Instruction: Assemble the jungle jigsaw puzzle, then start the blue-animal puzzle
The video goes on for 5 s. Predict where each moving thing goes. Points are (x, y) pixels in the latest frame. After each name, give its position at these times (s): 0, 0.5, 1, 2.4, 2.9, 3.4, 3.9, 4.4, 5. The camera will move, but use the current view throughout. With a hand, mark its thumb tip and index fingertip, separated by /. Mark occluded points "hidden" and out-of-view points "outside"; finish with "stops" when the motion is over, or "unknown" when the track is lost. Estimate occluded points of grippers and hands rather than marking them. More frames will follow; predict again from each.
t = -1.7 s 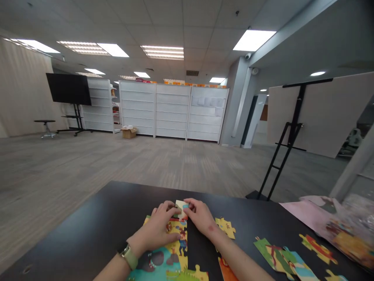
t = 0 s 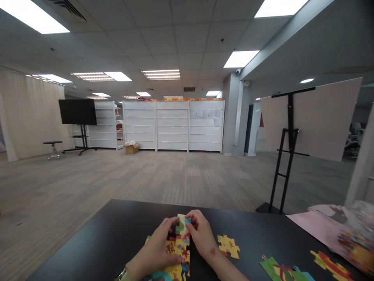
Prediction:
cream puzzle piece with green, red and blue patches: (183, 226) (184, 223) (167, 226) (170, 231) stops
green and yellow puzzle piece with red-brown branch: (283, 273) (283, 273) hidden hidden outside (242, 256) (171, 231) (153, 226) (157, 226)
left hand: (177, 262)/(181, 220) (180, 252)/(178, 243) (163, 227)/(165, 216) (154, 212)/(155, 212) (160, 227)/(161, 221) (166, 223)/(168, 221) (172, 224)/(170, 217) (152, 218)/(153, 217) (154, 218)/(157, 216)
right hand: (189, 224)/(185, 220) (189, 222)/(188, 219) (186, 223)/(183, 219) (216, 208)/(207, 204) outside/(291, 276) (237, 241)/(241, 247) (196, 220)/(194, 220) (205, 238)/(203, 240) (208, 240)/(203, 242)

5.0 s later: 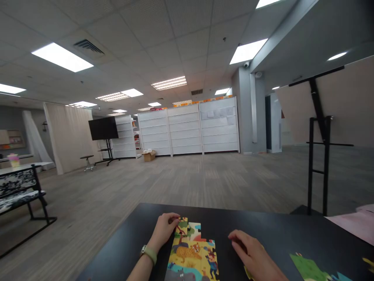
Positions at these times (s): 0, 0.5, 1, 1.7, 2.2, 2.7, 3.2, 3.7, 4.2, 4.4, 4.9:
green and yellow puzzle piece with red-brown branch: (182, 227) (183, 227) (182, 227) (185, 229) (175, 224) (167, 220) (164, 225) hidden hidden hidden hidden
green puzzle piece with cream edge: (307, 269) (307, 269) (307, 269) (307, 269) (307, 269) (308, 272) (213, 237) (182, 226) (182, 218) (183, 219) (183, 222)
left hand: (179, 220)/(181, 218) (179, 220)/(181, 219) (176, 218)/(180, 217) (182, 227)/(182, 218) unknown
right hand: (233, 241)/(229, 243) (234, 243)/(230, 245) (236, 246)/(231, 248) (238, 249)/(231, 248) (250, 241)/(237, 238) outside/(304, 257) (218, 238)/(219, 238) (228, 246)/(222, 237) (230, 250)/(223, 242) stops

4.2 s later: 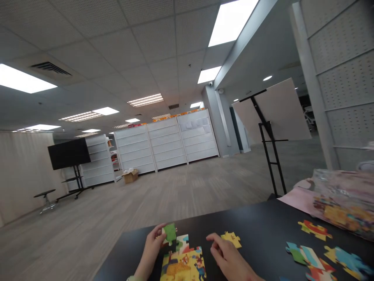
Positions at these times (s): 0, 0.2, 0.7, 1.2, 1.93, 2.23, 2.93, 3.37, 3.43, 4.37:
green puzzle piece with cream edge: (170, 233) (171, 234) (171, 238) (170, 231) (170, 227) (170, 234) (170, 240) (170, 242) (170, 241) (173, 246)
left hand: (170, 231)/(168, 225) (170, 232)/(168, 230) (169, 236)/(168, 230) (167, 233)/(162, 234) (167, 230)/(162, 233) (168, 235)/(165, 228) (167, 235)/(168, 234) (167, 235)/(170, 233) stops
right hand: (211, 248)/(206, 243) (211, 249)/(206, 244) (211, 248)/(206, 244) (212, 249)/(206, 245) (212, 252)/(207, 247) (212, 252)/(207, 247) (213, 253)/(207, 248) (213, 254)/(206, 250) stops

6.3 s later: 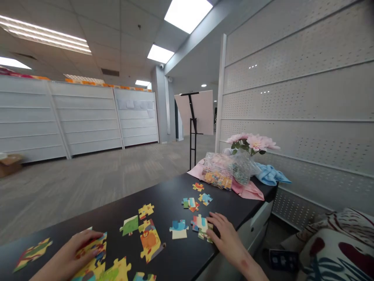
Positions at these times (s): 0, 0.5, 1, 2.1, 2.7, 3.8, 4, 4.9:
cream puzzle piece with green treetop: (207, 234) (208, 228) (165, 214) (68, 244) hidden hidden hidden hidden
light blue puzzle piece with yellow edge: (144, 277) (144, 277) (144, 277) (144, 277) (144, 277) (144, 277) (144, 277) (129, 246)
left hand: (101, 247)/(102, 235) (98, 247)/(103, 236) (104, 233)/(109, 230) (60, 242)/(65, 241) (80, 278)/(91, 235) (82, 259)/(88, 233) (80, 260)/(87, 233) (78, 262)/(85, 234)
right hand: (209, 228)/(206, 218) (206, 230)/(208, 224) (169, 210)/(167, 201) (127, 224)/(121, 219) (142, 220)/(134, 222) (145, 234)/(140, 226) (146, 233)/(139, 227) unknown

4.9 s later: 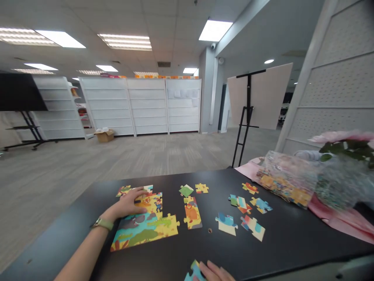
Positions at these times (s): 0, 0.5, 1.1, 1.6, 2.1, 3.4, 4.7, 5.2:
light blue puzzle piece with yellow edge: (179, 220) (175, 206) (169, 204) (169, 205) (170, 206) (175, 208) hidden (176, 206)
blue and cream puzzle piece: (227, 224) (227, 224) (227, 224) (227, 224) (227, 224) (227, 224) (163, 195) (159, 195)
left hand: (145, 211)/(149, 194) (143, 222)/(147, 201) (144, 223)/(149, 201) (145, 224)/(149, 202) (145, 224)/(149, 202) (138, 219)/(147, 201) (165, 212)/(167, 188) (156, 207)/(161, 189)

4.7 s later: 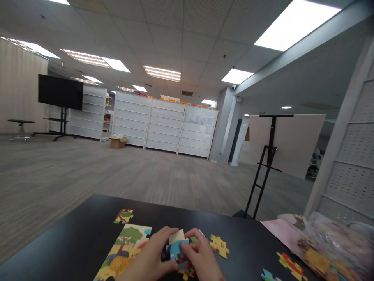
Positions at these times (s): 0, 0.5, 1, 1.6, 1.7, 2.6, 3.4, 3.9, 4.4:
light blue puzzle piece with yellow edge: hidden (184, 264) (181, 264) (181, 267) (182, 269) (178, 259) (181, 271) (184, 271) (184, 271)
blue and cream puzzle piece: (178, 246) (168, 242) (170, 244) (169, 247) (168, 246) (178, 239) (174, 240) (173, 239) (171, 237)
green, blue and cream striped puzzle piece: (271, 276) (271, 276) (271, 276) (271, 276) (271, 276) (271, 276) (271, 276) outside (256, 259)
left hand: (171, 273)/(178, 231) (157, 256)/(169, 228) (161, 262)/(172, 231) (163, 260)/(171, 235) (162, 258)/(171, 234) (174, 245)/(179, 242) (169, 241)/(173, 239) (169, 241)/(173, 239) (147, 205)/(153, 201)
right hand: (182, 237)/(185, 238) outside/(184, 258) outside/(182, 267) outside/(188, 270) outside/(189, 264) outside/(187, 263) outside/(192, 271) outside/(276, 280) (256, 268)/(243, 245)

